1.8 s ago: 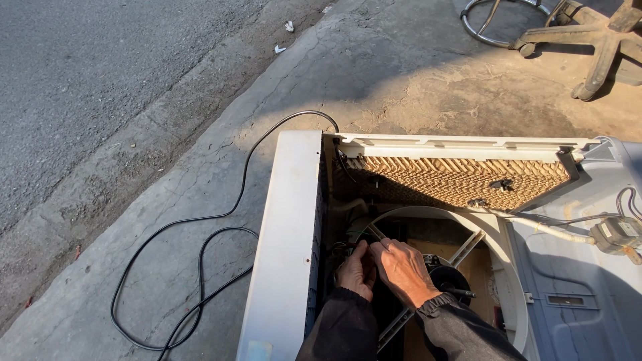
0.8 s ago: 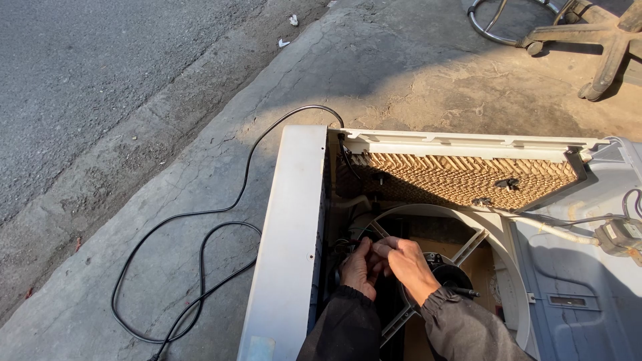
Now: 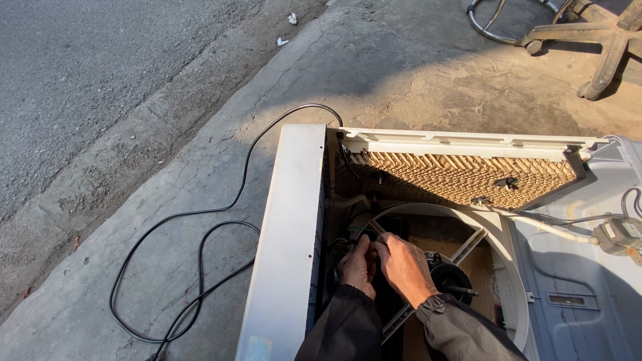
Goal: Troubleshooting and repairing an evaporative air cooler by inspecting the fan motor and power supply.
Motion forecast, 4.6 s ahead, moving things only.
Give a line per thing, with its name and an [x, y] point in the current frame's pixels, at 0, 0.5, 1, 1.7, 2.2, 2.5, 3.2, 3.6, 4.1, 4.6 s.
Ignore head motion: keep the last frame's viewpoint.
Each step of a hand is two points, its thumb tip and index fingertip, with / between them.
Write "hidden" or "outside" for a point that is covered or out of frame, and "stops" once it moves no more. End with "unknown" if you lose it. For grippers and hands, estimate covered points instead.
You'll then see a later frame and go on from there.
bundle of thin motor wires: [371, 241] [370, 239] [371, 239] [365, 238] [368, 229] stops
left hand: [367, 236]/[367, 245] [368, 230]/[366, 245] [364, 231]/[366, 242] [349, 235]/[366, 246] [358, 232]/[359, 234] [362, 231]/[368, 231] [364, 232]/[370, 235] stops
right hand: [383, 245]/[381, 245] [383, 246]/[383, 238] [377, 251]/[383, 250] [378, 236]/[378, 238] [374, 232]/[378, 229] [375, 232]/[378, 230] [372, 229]/[370, 227] [373, 230]/[372, 230] [375, 232]/[375, 238] [380, 231]/[377, 224]

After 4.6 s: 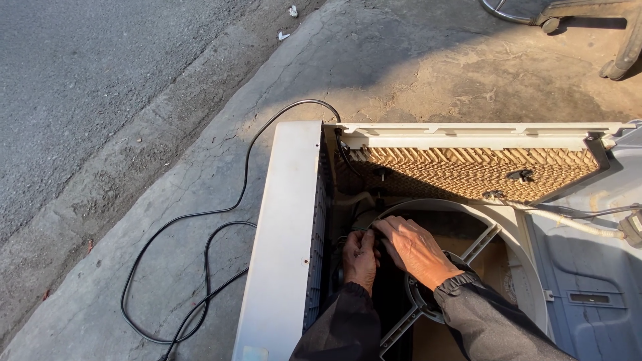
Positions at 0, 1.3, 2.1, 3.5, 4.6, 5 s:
right hand: [382, 232]/[380, 224] [382, 239]/[377, 228] [382, 236]/[380, 240] [382, 242]/[383, 229] [389, 238]/[384, 235] [376, 232]/[377, 236]

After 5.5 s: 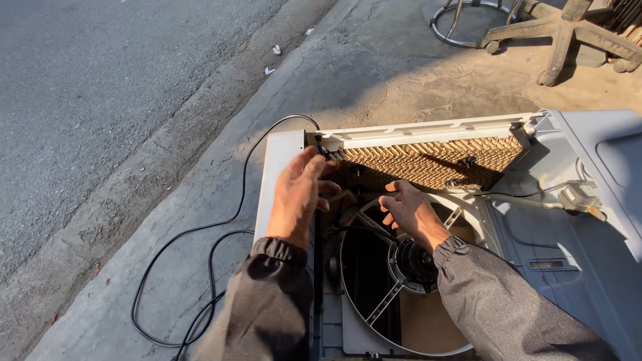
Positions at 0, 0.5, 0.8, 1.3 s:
bundle of thin motor wires: [367, 209] [341, 246] [336, 234] [328, 235]
left hand: [320, 160]/[315, 156] outside/[20, 346] [51, 342]/[73, 306] unknown
right hand: [382, 200]/[388, 190] [358, 254]/[352, 253] [344, 250]/[344, 243] [337, 239]/[343, 237]

